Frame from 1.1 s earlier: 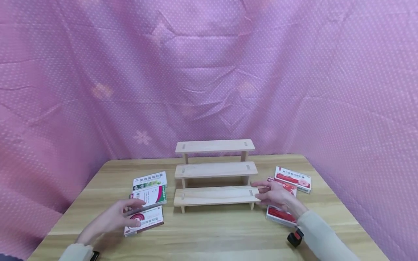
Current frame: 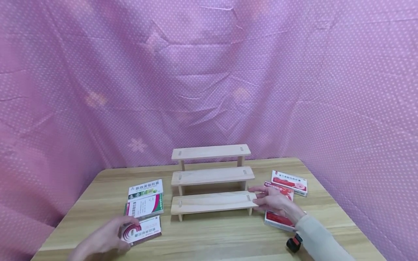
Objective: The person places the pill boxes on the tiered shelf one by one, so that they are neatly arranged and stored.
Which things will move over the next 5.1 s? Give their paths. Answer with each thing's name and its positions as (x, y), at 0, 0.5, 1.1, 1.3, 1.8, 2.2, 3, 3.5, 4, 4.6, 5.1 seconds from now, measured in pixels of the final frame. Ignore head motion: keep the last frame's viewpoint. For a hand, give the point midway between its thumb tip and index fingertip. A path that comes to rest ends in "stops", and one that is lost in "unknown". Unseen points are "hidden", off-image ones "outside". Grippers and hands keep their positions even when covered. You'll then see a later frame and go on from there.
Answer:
white pill box with maroon arcs: (142, 230) (147, 211) (163, 191) (165, 187) (170, 180) (174, 175) (197, 166) (205, 158) (217, 151) (225, 151) (228, 148)
left hand: (133, 236) (138, 214) (153, 193) (154, 190) (158, 184) (164, 179) (185, 167) (193, 160) (206, 155) (215, 154) (218, 151)

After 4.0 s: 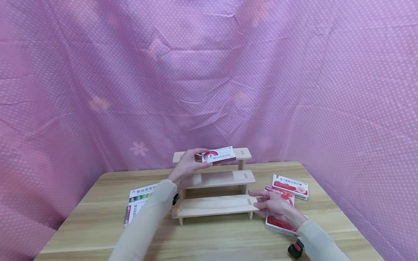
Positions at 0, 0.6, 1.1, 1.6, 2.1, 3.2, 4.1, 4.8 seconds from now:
white pill box with maroon arcs: (219, 155) (226, 154) (229, 152) stops
left hand: (207, 158) (216, 158) (220, 154) (220, 153) (219, 149) (214, 150) (192, 163) (165, 180)

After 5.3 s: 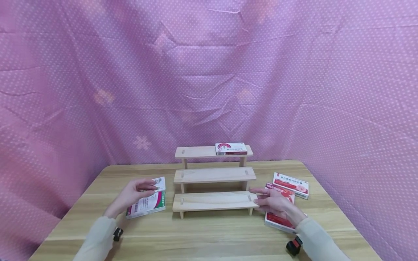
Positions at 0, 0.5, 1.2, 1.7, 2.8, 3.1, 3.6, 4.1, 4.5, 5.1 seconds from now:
white pill box with magenta and green bands: (146, 204) (146, 204) (146, 203) (149, 205) (151, 193) (152, 185) (152, 178) (155, 172) (163, 161) (179, 154)
left hand: (153, 188) (144, 197) (137, 205) (138, 210) (136, 195) (137, 187) (137, 182) (139, 175) (147, 166) (164, 159)

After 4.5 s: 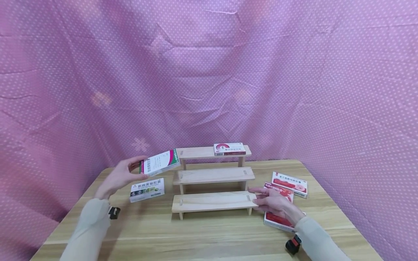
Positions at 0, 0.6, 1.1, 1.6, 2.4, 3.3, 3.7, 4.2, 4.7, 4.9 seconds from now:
white pill box with magenta and green bands: (161, 162) (177, 155) (186, 152) (194, 152) stops
left hand: (146, 167) (162, 160) (172, 157) (179, 154) (181, 148) (182, 149) (182, 148) (181, 148) (175, 148) (171, 151)

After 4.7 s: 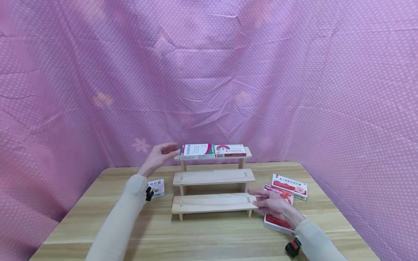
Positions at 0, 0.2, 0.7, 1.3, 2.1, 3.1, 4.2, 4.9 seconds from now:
white pill box with green pictures: (155, 188) (155, 188) (155, 188) (155, 188) (155, 188) (147, 191) (151, 187) (153, 184)
left hand: (176, 149) (172, 152) (158, 165) (149, 178) (140, 185) (141, 190) (139, 188) (138, 185)

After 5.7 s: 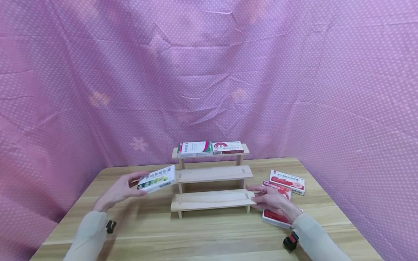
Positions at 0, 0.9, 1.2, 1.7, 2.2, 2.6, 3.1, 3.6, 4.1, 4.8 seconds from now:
white pill box with green pictures: (156, 179) (175, 176) (183, 177) (192, 176) (194, 173) stops
left hand: (144, 183) (163, 179) (170, 179) (178, 176) (180, 174) (181, 173) (180, 173) (172, 175) (169, 181) (171, 194)
right hand: (247, 193) (247, 193) (247, 193) (247, 193) (247, 193) (246, 193) (247, 193) (248, 194) (258, 194) (280, 198)

